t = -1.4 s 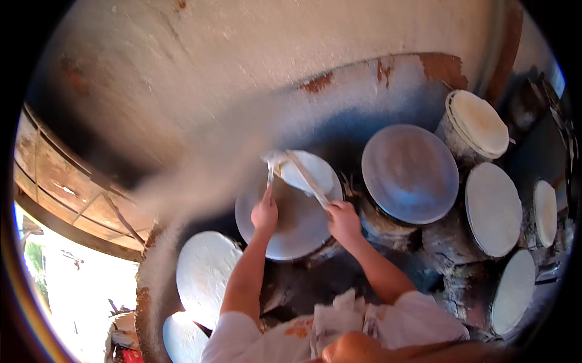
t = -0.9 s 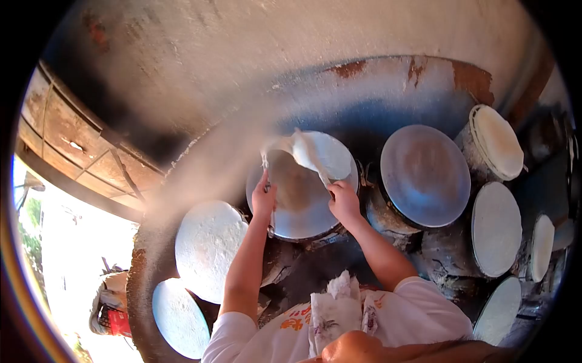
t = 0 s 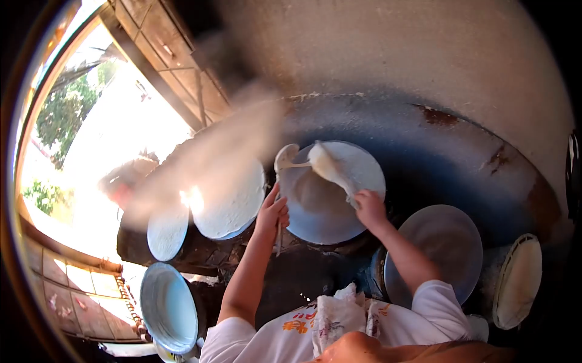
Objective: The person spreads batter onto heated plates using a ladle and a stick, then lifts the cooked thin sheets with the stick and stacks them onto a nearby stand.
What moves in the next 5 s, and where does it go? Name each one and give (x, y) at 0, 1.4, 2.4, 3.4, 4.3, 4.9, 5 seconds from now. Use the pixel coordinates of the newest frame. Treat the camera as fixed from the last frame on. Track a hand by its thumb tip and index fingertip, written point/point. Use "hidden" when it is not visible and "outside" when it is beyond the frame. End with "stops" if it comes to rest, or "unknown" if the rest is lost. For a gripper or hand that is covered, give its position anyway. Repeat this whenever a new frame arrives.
metal ladle: (280, 186) (266, 208) (243, 230) (206, 243) (312, 211) (312, 214) (320, 207)
long flat wooden stick: (338, 175) (328, 196) (351, 246) (310, 262) (378, 234) (358, 239) (362, 240)
left hand: (284, 198)/(278, 184) (259, 224)/(262, 210) (237, 240)/(246, 224) (208, 238)/(198, 250) (301, 224)/(308, 217) (318, 211)/(309, 216) (319, 207)/(311, 212)
right hand: (362, 205)/(356, 198) (372, 198)/(361, 194) (357, 279)/(355, 269) (303, 281)/(312, 273) (366, 264)/(374, 252) (369, 271)/(373, 260) (369, 277)/(374, 267)

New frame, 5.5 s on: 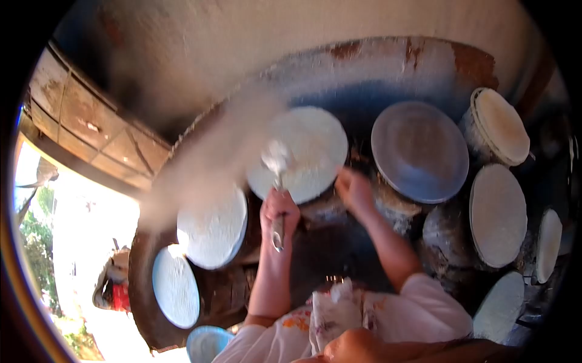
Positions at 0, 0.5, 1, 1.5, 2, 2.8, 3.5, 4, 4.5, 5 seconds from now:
metal ladle: (278, 189) (330, 198) (452, 155) (428, 124) (414, 112) (411, 108) (408, 139) (440, 126) (417, 131) (398, 159)
long flat wooden stick: (309, 168) (380, 234) (452, 186) (457, 160) (445, 133) (425, 125) (420, 117) (422, 137) (425, 134) (425, 150)
left hand: (273, 186)/(270, 201) (318, 193)/(305, 224) (450, 154)/(452, 152) (427, 137)/(429, 122) (411, 129)/(415, 113) (407, 118)/(407, 107) (407, 146)/(409, 138) (433, 138)/(443, 125) (410, 136)/(423, 147) (390, 161)/(396, 174)
right hand: (342, 183)/(340, 171) (400, 263)/(400, 246) (439, 208)/(445, 200) (444, 196)/(449, 185) (446, 179)/(448, 168) (446, 156)/(441, 147) (445, 150)/(440, 144) (449, 152)/(445, 149) (445, 141)/(441, 138) (460, 159)/(452, 154)

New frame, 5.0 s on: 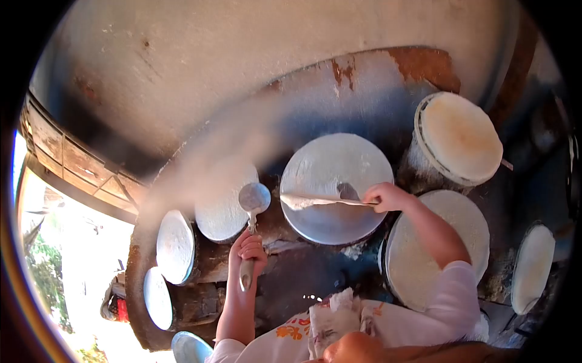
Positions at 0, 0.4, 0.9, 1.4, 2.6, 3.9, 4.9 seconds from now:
metal ladle: (252, 227) (270, 229) (214, 242) (192, 250) (301, 233) (323, 230) hidden
long flat wooden stick: (330, 201) (355, 205) (274, 221) (319, 246) (388, 224) (340, 229) (134, 325)
left hand: (245, 228)/(240, 241) (266, 228)/(261, 243) (213, 236)/(206, 252) (192, 247)/(184, 261) (286, 241)/(303, 229) (319, 232)/(311, 243) (206, 349)/(207, 347)
right hand: (379, 208)/(368, 202) (393, 224)/(386, 215) (282, 243)/(285, 236) (309, 259)/(315, 254) (382, 247)/(388, 235) (356, 262)/(359, 252) (163, 362)/(166, 361)

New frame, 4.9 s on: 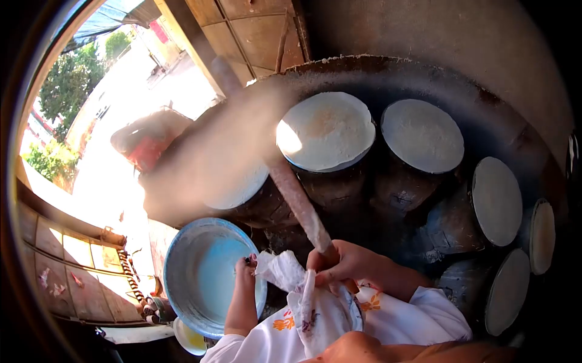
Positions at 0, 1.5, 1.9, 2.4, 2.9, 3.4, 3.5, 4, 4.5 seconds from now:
long flat wooden stick: (284, 180) (295, 69) (293, 47) (360, 134) (349, 152) (485, 256) (504, 307) (497, 341) (510, 341)
thin round cooked sheet: (507, 292) (507, 292) (507, 292) (507, 292) (507, 292) (507, 292) (507, 292) (511, 293) (521, 288)
thin round cooked sheet: (326, 131) (326, 131) (321, 129) (332, 143) (334, 138) (358, 136) stops
left hand: (242, 255)/(247, 254) (266, 107)/(268, 103) (275, 108)/(273, 105) (290, 133)/(287, 133) (282, 132)/(281, 128) (468, 203)/(474, 200) (492, 260)/(499, 258) (503, 297)/(505, 297) (538, 274)/(540, 270)
right hand: (318, 283)/(315, 281) (340, 81)/(344, 80) (348, 76)/(353, 75) (388, 169)/(387, 157) (372, 185)/(370, 176) (464, 291)/(472, 286) (475, 334)/(479, 333) (471, 360)/(474, 360) (489, 358)/(490, 357)

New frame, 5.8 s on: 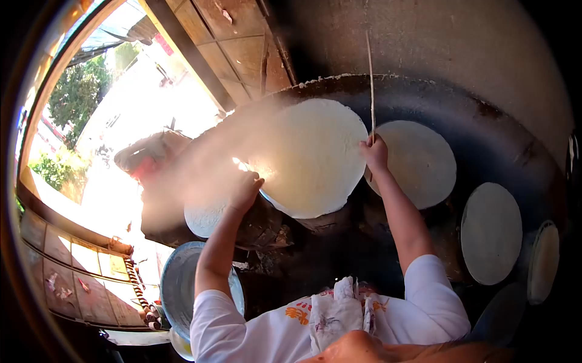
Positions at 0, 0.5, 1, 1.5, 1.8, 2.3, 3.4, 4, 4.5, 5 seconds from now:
long flat wooden stick: (372, 95) (309, 111) (253, 144) outside hidden hidden hidden hidden hidden hidden
thin round cooked sheet: (311, 158) (310, 170) (300, 181) outside outside outside outside hidden hidden (542, 249)
left hand: (262, 182)/(258, 179) (265, 188)/(268, 176) (265, 140)/(263, 131) (455, 356)/(458, 352) unknown
right hand: (361, 142)/(369, 144) (336, 139)/(341, 134) (341, 176)/(349, 169) outside unknown

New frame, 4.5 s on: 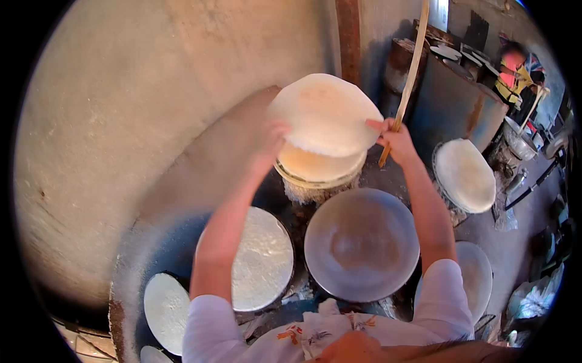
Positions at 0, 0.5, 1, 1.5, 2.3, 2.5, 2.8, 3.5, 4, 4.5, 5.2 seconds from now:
metal ladle: hidden hidden hidden outside outside outside hidden hidden hidden (503, 343) (489, 285)
long flat wooden stick: (412, 77) (365, 121) (248, 236) outside hidden outside hidden hidden hidden (494, 337) (486, 328)
thin round cooked sheet: (325, 115) (321, 146) (334, 142) stops
left hand: (281, 140)/(288, 133) (252, 237)/(249, 224) outside outside outside outside unknown
right hand: (381, 135)/(383, 131) (352, 154)/(353, 154) (287, 289)/(283, 290) outside outside outside unknown

